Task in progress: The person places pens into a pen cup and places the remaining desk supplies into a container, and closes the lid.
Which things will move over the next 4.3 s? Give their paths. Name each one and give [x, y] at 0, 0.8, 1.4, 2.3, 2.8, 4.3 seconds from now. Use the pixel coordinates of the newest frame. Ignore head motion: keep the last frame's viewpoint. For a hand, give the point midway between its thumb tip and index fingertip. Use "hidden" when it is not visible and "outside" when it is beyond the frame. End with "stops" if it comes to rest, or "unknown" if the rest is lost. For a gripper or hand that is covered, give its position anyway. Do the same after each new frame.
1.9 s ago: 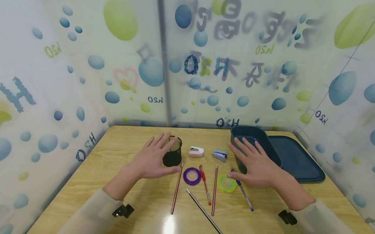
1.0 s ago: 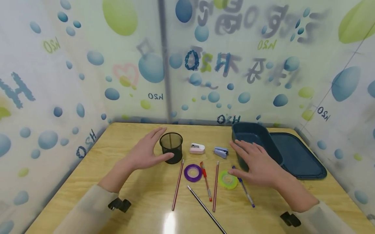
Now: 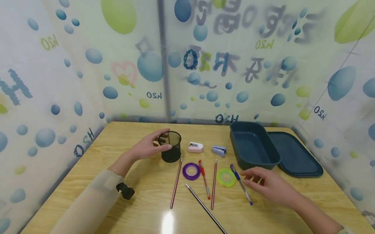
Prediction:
blue pen: [241, 185] [242, 185] [247, 186] [257, 189] [254, 188] [238, 175]
right hand: [239, 179] [238, 186] [243, 188] [255, 192] [246, 186] [230, 167]

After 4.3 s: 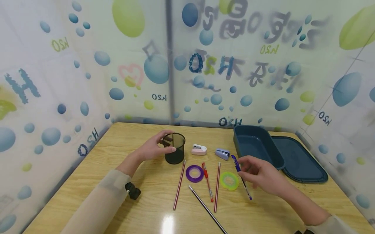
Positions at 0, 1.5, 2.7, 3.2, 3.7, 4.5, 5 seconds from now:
blue pen: [242, 178] [199, 125] [177, 140] [177, 144] stops
right hand: [233, 169] [199, 119] [175, 133] [174, 133] [187, 137] [202, 170] [201, 200]

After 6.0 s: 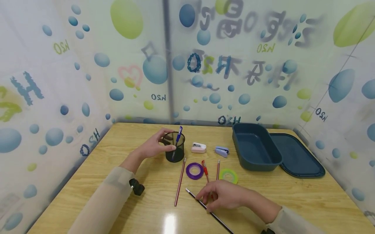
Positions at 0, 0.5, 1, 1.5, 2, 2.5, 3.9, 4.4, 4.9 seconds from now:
black striped pencil: [209, 211] [208, 212] [208, 212] [208, 211] [204, 204] [199, 179] [185, 124] [181, 135] [179, 140]
right hand: [198, 205] [192, 205] [192, 206] [192, 207] [191, 196] [193, 172] [186, 118] [180, 130] [182, 132]

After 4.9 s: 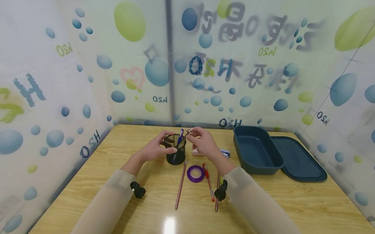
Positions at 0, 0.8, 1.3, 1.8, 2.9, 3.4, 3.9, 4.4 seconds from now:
right hand: [184, 134] [200, 148] [206, 169] [204, 167] [205, 169] [207, 171] [207, 170] [209, 167]

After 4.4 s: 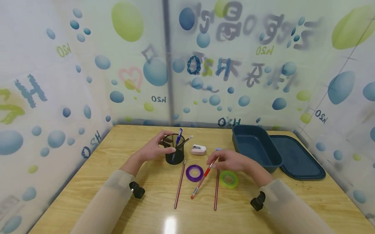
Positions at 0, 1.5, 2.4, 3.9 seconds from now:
red pen: [203, 179] [192, 127] [187, 130] [179, 142]
right hand: [207, 166] [200, 116] [189, 118] [204, 151]

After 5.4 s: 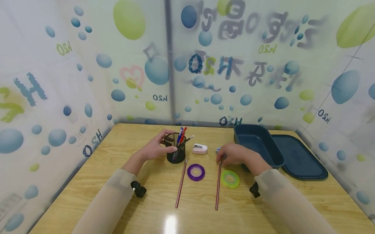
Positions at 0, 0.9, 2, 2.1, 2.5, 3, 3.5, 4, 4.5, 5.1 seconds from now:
red striped pencil: [219, 185] [212, 189] [203, 190] [203, 189] [205, 182] [208, 178] [211, 162] [206, 139] [200, 125] [195, 130]
right hand: [217, 165] [215, 171] [213, 171] [213, 170] [213, 164] [212, 158] [215, 144] [215, 124] [211, 115] [205, 121]

